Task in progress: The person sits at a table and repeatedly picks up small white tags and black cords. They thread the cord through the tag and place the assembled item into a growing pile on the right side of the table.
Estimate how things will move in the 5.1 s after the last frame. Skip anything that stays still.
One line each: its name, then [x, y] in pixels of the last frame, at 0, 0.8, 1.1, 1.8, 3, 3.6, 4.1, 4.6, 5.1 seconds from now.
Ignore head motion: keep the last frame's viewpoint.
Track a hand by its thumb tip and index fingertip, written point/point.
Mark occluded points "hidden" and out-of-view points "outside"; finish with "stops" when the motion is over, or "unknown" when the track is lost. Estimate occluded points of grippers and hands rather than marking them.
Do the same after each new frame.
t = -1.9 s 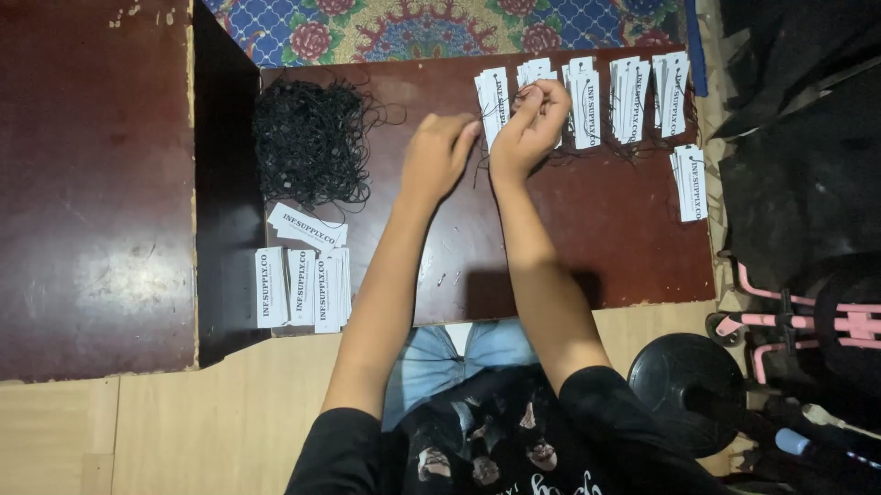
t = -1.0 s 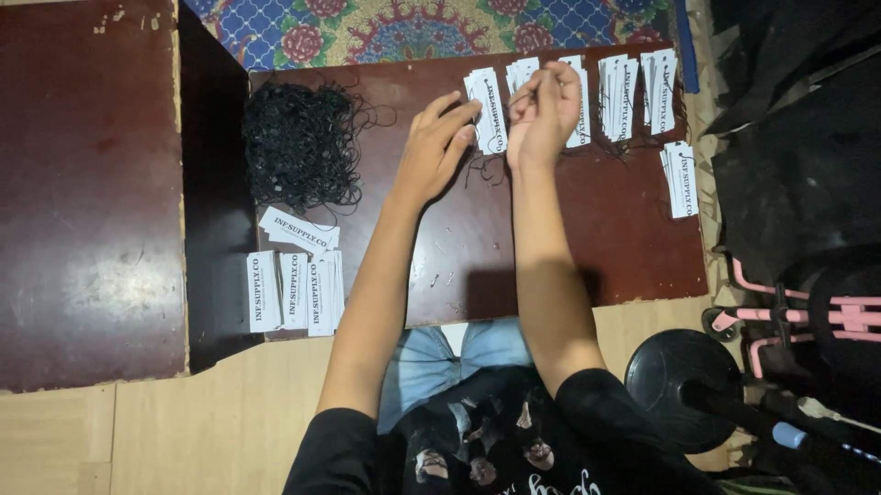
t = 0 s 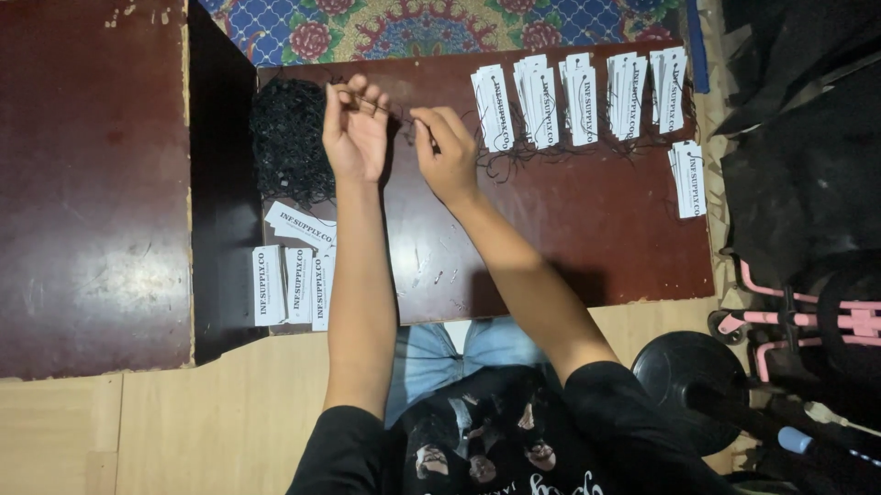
white printed tag: [301, 226] [301, 226] [294, 222] [288, 218] [281, 186] [433, 95] [430, 94] [428, 93] [437, 122]
thin black cord: [398, 121] [416, 146] [419, 144] [415, 142] [413, 141] [414, 146] [417, 143] [417, 142] [423, 133]
left hand: [330, 89]/[345, 102] [410, 97]/[412, 81] [415, 97]/[419, 83] [399, 88]/[401, 76] [401, 89]/[402, 76] [416, 96]/[415, 81] [415, 91]/[396, 55] [414, 93]/[399, 56] [428, 104]/[427, 77]
right hand: [423, 120]/[414, 114] [316, 226]/[301, 223] [310, 251]/[325, 221] [320, 232]/[317, 220] [303, 206]/[326, 208] [426, 105]/[431, 83] [434, 99]/[426, 76] [435, 98]/[422, 84] [439, 98]/[433, 100]

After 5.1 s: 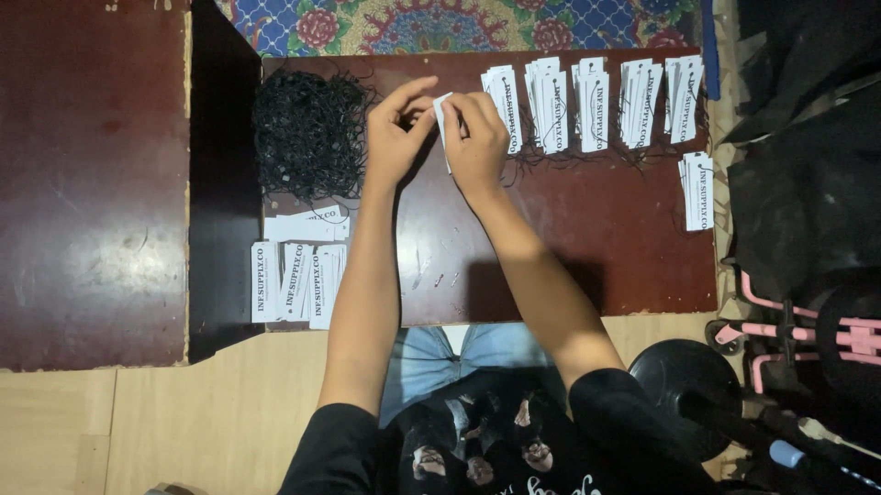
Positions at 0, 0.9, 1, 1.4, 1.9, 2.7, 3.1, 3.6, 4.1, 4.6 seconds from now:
white printed tag: [445, 129] [397, 113] [393, 110] [408, 107] [502, 93] [706, 184] [706, 180] [701, 178] [694, 194] [694, 194]
thin black cord: [429, 138] [400, 145] [399, 141] [404, 114] [506, 105] [713, 192] [711, 184] [707, 181] [698, 194] [698, 194]
left hand: [435, 108]/[436, 80] [374, 84]/[358, 74] [367, 83]/[353, 76] [381, 81]/[367, 80] [373, 77]/[379, 71] [377, 76]/[384, 75] [378, 76]/[384, 75] [376, 76]/[382, 73] [333, 80]/[338, 73] [356, 81]/[366, 88]
right hand: [448, 102]/[441, 104] [415, 163]/[409, 164] [413, 144]/[413, 135] [409, 131]/[416, 107] [499, 122]/[511, 98] [699, 207]/[723, 191] [686, 188]/[730, 166] [684, 183]/[730, 158] [459, 169]/[458, 167] [411, 125]/[403, 128]

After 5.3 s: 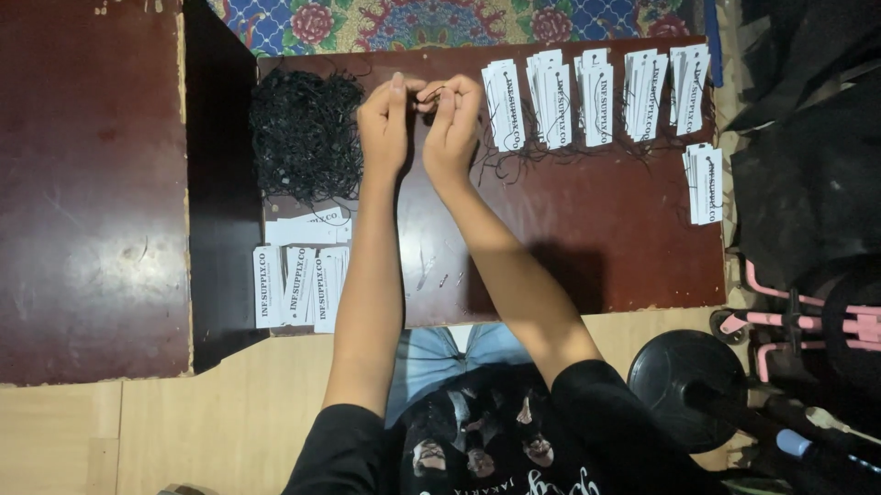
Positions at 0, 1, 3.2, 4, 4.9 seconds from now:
thin black cord: [418, 100] [420, 117] [439, 137] stops
left hand: [398, 79]/[427, 91] [389, 77]/[397, 102] [429, 98]/[440, 91] stops
right hand: [449, 92]/[441, 90] [470, 88]/[464, 84] [316, 227]/[307, 219] [336, 215]/[327, 212] [323, 236]/[326, 216]

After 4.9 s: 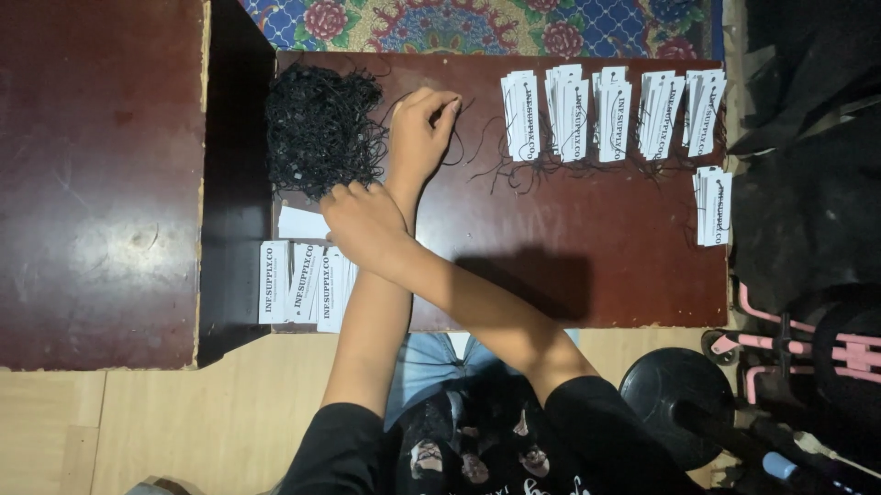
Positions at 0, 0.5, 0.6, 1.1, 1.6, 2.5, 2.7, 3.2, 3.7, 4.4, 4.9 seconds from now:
white printed tag: [306, 224] [300, 216] [295, 206] [304, 210] [303, 194] [465, 108] [477, 94] [490, 84] [484, 97] [492, 140] [484, 142]
right hand: [331, 232]/[336, 213] [332, 218]/[336, 216] [329, 211]/[327, 209] [345, 212]/[340, 209] [324, 213]/[329, 218] [468, 120]/[472, 91] [493, 117]/[486, 83] [503, 108]/[496, 92] [485, 110]/[503, 103] [505, 111]/[502, 81] [480, 116]/[479, 102]

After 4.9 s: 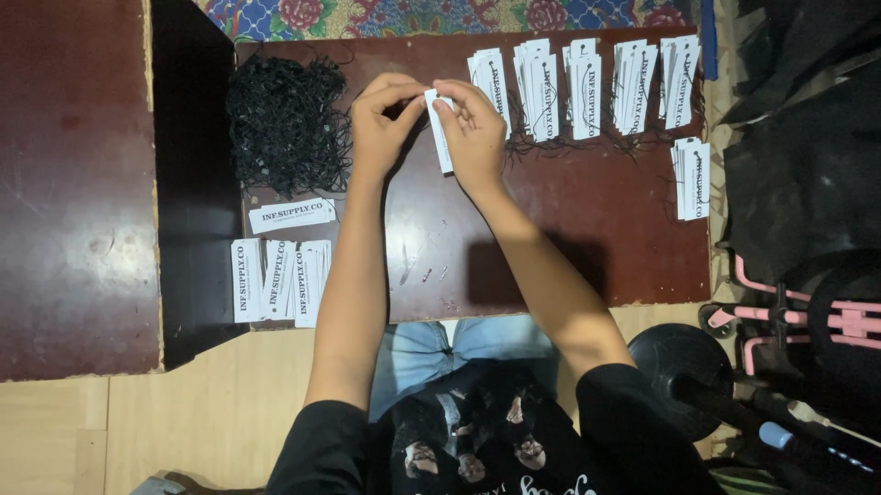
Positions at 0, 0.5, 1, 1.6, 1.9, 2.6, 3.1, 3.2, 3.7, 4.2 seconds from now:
white printed tag: [439, 131] [434, 127] [430, 131] [434, 130] [423, 111] [402, 92] [408, 95] [407, 94] [577, 113] [704, 180]
thin black cord: [418, 121] [420, 108] [437, 107] [440, 106] [432, 93] [416, 110] [421, 116] [421, 116] [581, 127] [710, 183]
left hand: [425, 96]/[431, 91] [428, 98]/[433, 94] [428, 98]/[432, 93] [426, 100]/[434, 107] [404, 79]/[405, 85] [367, 62]/[374, 77] [375, 65]/[382, 79] [374, 65]/[381, 80] [359, 64]/[373, 82] [366, 67]/[380, 85]
right hand: [438, 103]/[434, 89] [434, 102]/[430, 85] [429, 107]/[423, 90] [439, 100]/[431, 99] [451, 96]/[442, 96] [432, 111]/[431, 106] [416, 122]/[421, 103] [418, 121]/[423, 103] [576, 154]/[588, 141] [700, 205]/[716, 196]

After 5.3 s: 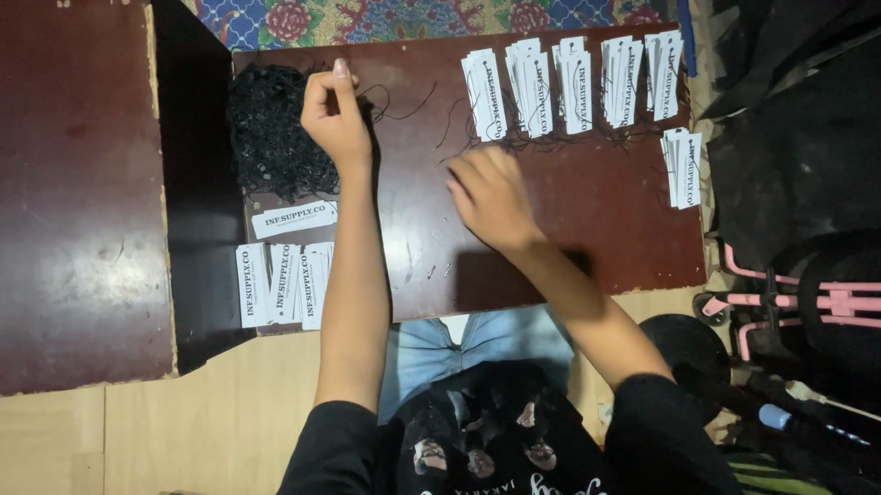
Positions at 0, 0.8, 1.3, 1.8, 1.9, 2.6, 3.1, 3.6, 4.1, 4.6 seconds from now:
thin black cord: [399, 110] [397, 88] [391, 106] [392, 90] [397, 86] [409, 83] stops
left hand: [339, 69]/[356, 91] [386, 73]/[406, 86] [326, 64]/[360, 94] [366, 78]/[372, 59] [377, 77]/[384, 61] [401, 80]/[407, 71] [400, 80]/[408, 74] [397, 81]/[402, 79] [403, 83]/[409, 78] [394, 81]/[399, 79]
right hand: [453, 180]/[454, 168] [408, 98]/[404, 101] [422, 84]/[422, 83] [427, 90]/[409, 68] [426, 91]/[409, 66] [428, 84]/[408, 65] [433, 80]/[410, 64] [422, 84]/[405, 69] [430, 76]/[412, 65] [426, 75]/[411, 59]

